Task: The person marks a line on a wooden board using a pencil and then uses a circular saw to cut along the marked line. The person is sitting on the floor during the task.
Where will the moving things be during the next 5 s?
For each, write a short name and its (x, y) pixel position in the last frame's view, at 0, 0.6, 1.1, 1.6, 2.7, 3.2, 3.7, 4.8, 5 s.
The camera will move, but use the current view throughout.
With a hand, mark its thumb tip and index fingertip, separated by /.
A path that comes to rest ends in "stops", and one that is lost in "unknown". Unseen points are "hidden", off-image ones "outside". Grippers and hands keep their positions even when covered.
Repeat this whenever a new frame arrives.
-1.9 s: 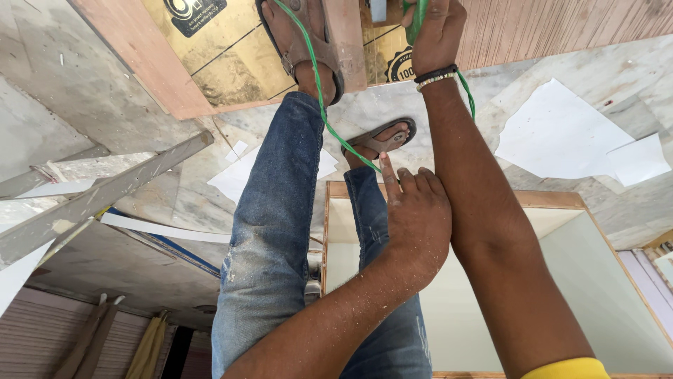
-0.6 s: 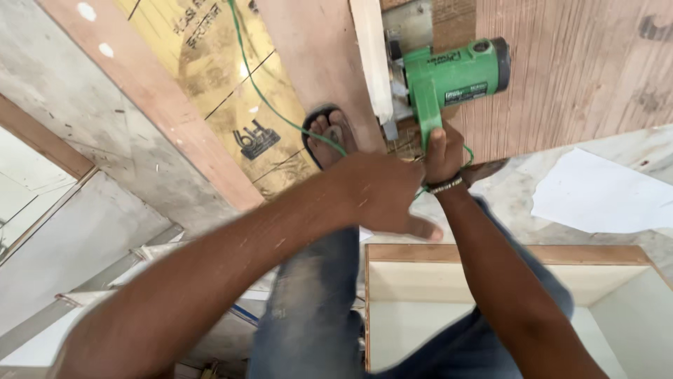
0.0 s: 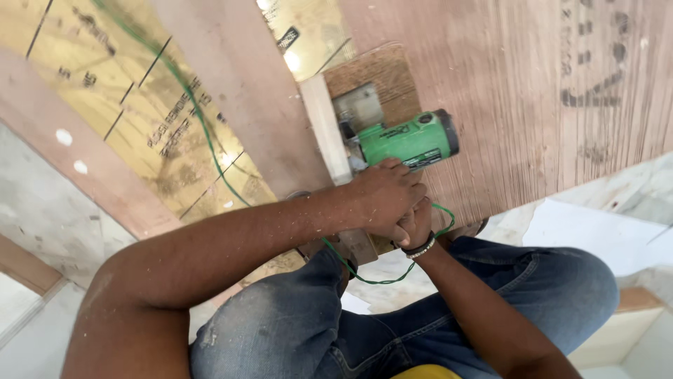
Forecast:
green circular saw: (385, 141) (382, 127) (378, 118) (375, 109) (364, 84) (359, 72) (357, 58) (350, 48) (335, 49)
left hand: (395, 244)/(411, 199) (393, 229)/(406, 180) (392, 218)/(407, 166) (390, 211)/(405, 155) (385, 193)/(404, 132) (381, 181)/(399, 121) (379, 171)/(396, 106) outside outside
right hand: (394, 200)/(384, 194) (398, 183)/(386, 169) (403, 171)/(384, 158) (401, 159)/(381, 151) (400, 139)/(382, 131) (397, 128)/(380, 121) (394, 115)/(379, 125) (369, 95)/(352, 108) (364, 96)/(350, 108)

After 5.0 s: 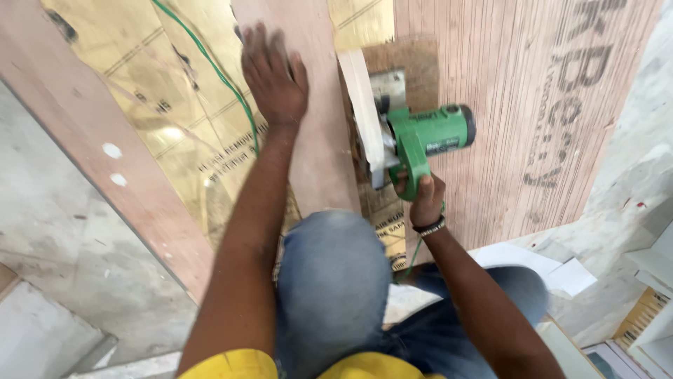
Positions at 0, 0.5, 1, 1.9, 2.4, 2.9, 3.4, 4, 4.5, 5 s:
green circular saw: (406, 133) (412, 117) (416, 109) (422, 94) (426, 83) (420, 61) (423, 51) (421, 41) (424, 33) (420, 28)
green power cord: (250, 118) (250, 118) (250, 118) (250, 118) (250, 118) (250, 118) (253, 183) (258, 195) (251, 108) (208, 56)
left hand: (297, 53)/(275, 30) (298, 47)/(280, 25) (318, 22)/(307, 5) (462, 181)/(454, 140) (468, 167)/(464, 127) (418, 248)/(403, 222) (369, 278)/(358, 256) (368, 277)/(364, 265) (326, 139)/(315, 127) (302, 93)/(274, 74)
right hand: (431, 178)/(403, 172) (431, 166)/(400, 163) (423, 145)/(399, 151) (425, 129)/(398, 135) (428, 115)/(400, 125) (427, 90)/(396, 103) (427, 76)/(397, 94) (426, 65)/(397, 81) (430, 51)/(397, 73) (433, 43)/(398, 63)

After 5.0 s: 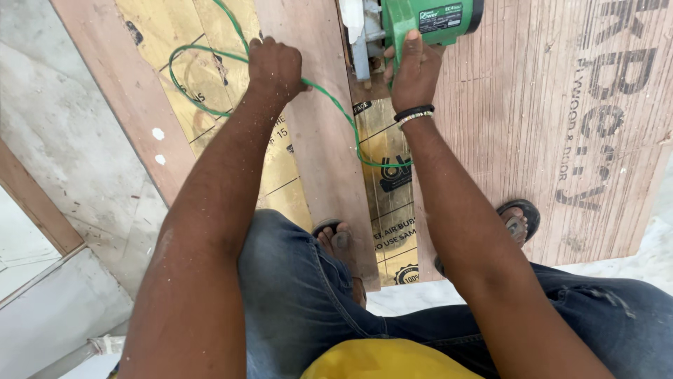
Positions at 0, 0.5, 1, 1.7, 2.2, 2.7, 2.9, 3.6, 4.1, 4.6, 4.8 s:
green circular saw: (406, 21) (405, 13) outside outside outside outside outside outside outside outside outside
green power cord: (233, 57) (242, 46) stops
left hand: (309, 90)/(285, 72) (309, 96)/(292, 2) (309, 96)/outside (307, 92)/outside (310, 88)/outside (301, 8)/outside outside outside outside stops
right hand: (416, 32)/(389, 57) (419, 25)/(391, 48) (421, 5)/(390, 31) outside/(394, 16) outside/(386, 10) outside outside outside outside outside outside

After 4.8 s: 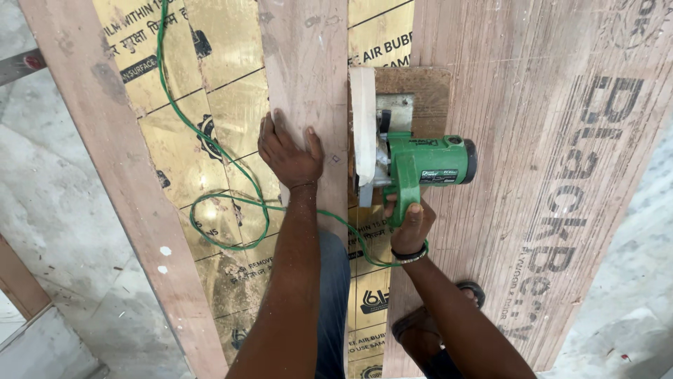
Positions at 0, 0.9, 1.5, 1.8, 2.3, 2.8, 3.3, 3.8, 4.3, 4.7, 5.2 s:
green circular saw: (405, 159) (407, 140) (409, 124) (408, 116) (411, 103) (412, 90) (414, 78) (418, 57) (422, 42) (423, 33) (428, 13)
right hand: (418, 208)/(391, 195) (423, 186)/(393, 177) (426, 170)/(395, 163) (427, 161)/(395, 156) (429, 147)/(396, 144) (433, 131)/(397, 130) (436, 118)/(399, 118) (440, 94)/(403, 98) (448, 74)/(408, 77) (451, 58)/(413, 58) (456, 34)/(412, 45)

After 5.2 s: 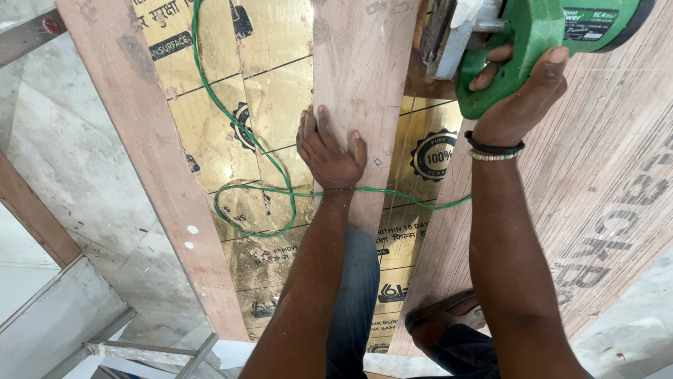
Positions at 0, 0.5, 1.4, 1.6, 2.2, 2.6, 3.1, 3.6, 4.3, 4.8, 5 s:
green circular saw: (534, 25) (537, 12) outside outside outside outside outside outside outside outside outside
green power cord: (290, 193) (290, 193) (290, 193) (273, 169) outside outside outside stops
left hand: (352, 131)/(319, 108) (353, 131)/(320, 108) (355, 132)/(322, 108) (340, 184)/(309, 156) outside outside outside outside outside outside outside
right hand: (570, 63)/(499, 57) (588, 31)/(512, 30) outside outside outside outside outside outside outside outside outside

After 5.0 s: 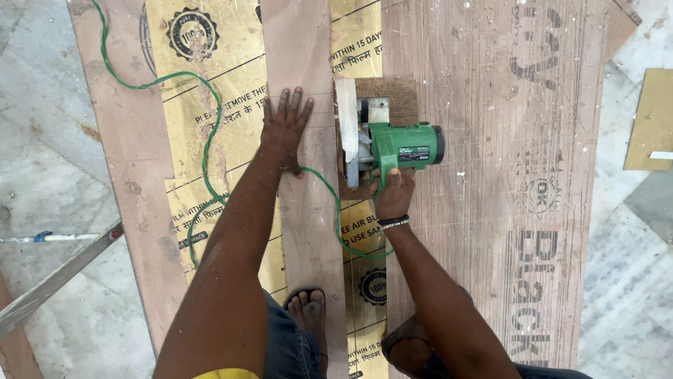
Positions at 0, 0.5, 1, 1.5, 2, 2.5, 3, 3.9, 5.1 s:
green circular saw: (385, 144) (384, 136) (384, 130) (383, 123) (385, 115) (384, 109) (385, 103) (380, 73) (379, 66)
left hand: (296, 178)/(309, 98) (299, 179)/(308, 98) (297, 178)/(308, 98) (298, 177)/(307, 98) (298, 178)/(307, 97) (298, 177)/(307, 98) (312, 131)/(297, 73) (293, 57)/(261, 34) (291, 59)/(260, 42)
right hand: (397, 169)/(375, 175) (399, 160)/(376, 169) (398, 153)/(375, 161) (398, 146)/(375, 154) (396, 140)/(374, 149) (396, 131)/(374, 142) (398, 123)/(374, 135) (394, 100)/(372, 115) (396, 90)/(376, 108)

